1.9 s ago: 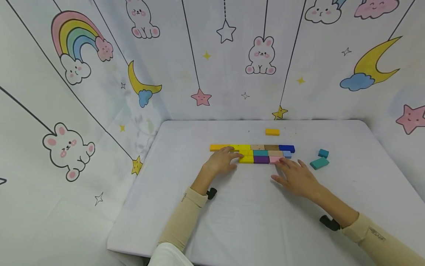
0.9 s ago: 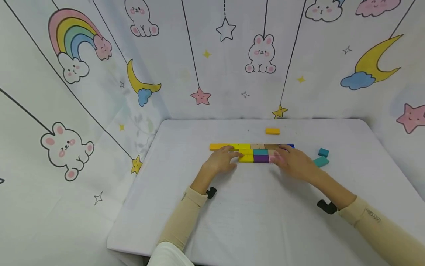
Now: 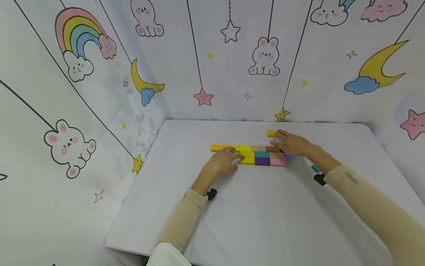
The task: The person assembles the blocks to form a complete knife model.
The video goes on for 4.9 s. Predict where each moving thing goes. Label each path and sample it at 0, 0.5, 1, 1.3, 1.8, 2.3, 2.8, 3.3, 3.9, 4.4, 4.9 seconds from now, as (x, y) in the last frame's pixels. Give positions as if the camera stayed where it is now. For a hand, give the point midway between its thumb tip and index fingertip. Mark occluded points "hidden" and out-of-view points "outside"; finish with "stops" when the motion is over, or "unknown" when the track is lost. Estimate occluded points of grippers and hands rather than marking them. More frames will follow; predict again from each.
orange-yellow rectangular block: (274, 134) (273, 134) (273, 133) (274, 133) (275, 133) (281, 134) (286, 136) (291, 137) (297, 140) (301, 143) (303, 146)
right hand: (275, 139) (271, 140) (271, 141) (270, 141) (272, 142) (281, 139) (288, 140) (294, 142) (299, 144) (303, 146) (306, 150)

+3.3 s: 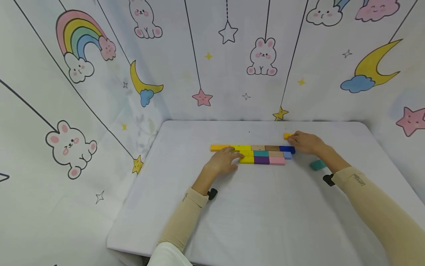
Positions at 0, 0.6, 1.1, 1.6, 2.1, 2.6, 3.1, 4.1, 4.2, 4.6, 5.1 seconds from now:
orange-yellow rectangular block: (290, 136) (295, 139) (299, 141) (301, 144) (303, 148) (304, 152) (303, 157) (301, 161) (300, 162) (299, 166) (296, 171)
right hand: (292, 140) (298, 142) (302, 145) (305, 148) (306, 153) (306, 158) (305, 163) (303, 170) (303, 171) (301, 174) (298, 180)

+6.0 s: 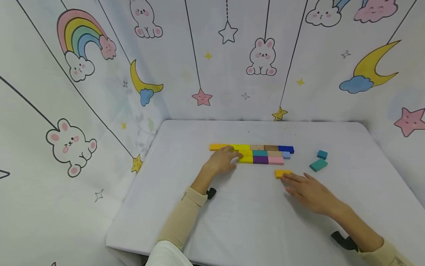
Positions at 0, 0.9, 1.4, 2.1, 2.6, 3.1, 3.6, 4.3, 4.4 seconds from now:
orange-yellow rectangular block: (283, 174) (268, 173) (261, 171) (254, 169) (249, 168) (247, 167) stops
right hand: (286, 186) (272, 185) (265, 183) (258, 179) (253, 177) (250, 176) stops

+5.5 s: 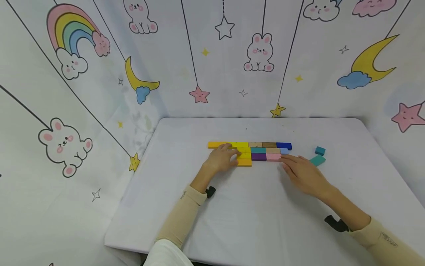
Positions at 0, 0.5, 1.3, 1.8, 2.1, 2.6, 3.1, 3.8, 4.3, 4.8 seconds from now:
long teal block: (317, 160) (317, 160) (317, 160) (316, 160) (312, 162) (305, 165) (298, 166) (285, 169) (280, 169) (275, 168)
right hand: (283, 164) (307, 166) (316, 171) (318, 172) (314, 174) (308, 177) (301, 178) (287, 181) (282, 181) (277, 180)

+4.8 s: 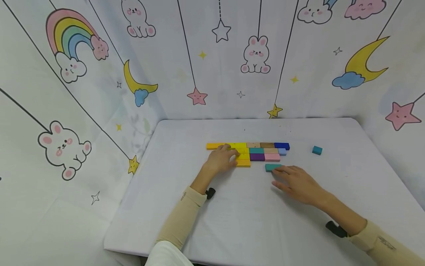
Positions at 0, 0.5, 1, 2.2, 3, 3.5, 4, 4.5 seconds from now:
long teal block: (274, 168) (269, 167) (263, 166) (258, 163) stops
right hand: (275, 180) (270, 179) (264, 177) (259, 175) (263, 169) (286, 153) (302, 149) (318, 148)

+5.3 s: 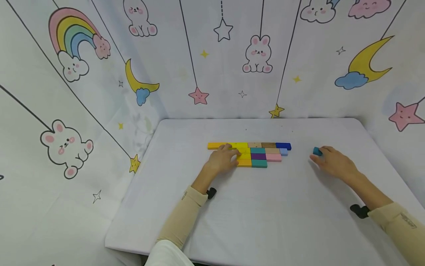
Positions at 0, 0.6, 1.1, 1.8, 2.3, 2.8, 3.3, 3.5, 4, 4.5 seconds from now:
small teal-blue block: (317, 151) (316, 154) (310, 156) (300, 160) (294, 163) (287, 165) (284, 166) (282, 166) (276, 165) (272, 164)
right hand: (319, 153) (317, 156) (312, 160) (303, 164) (297, 169) (292, 171) (287, 172) (286, 173) (280, 173) (276, 172)

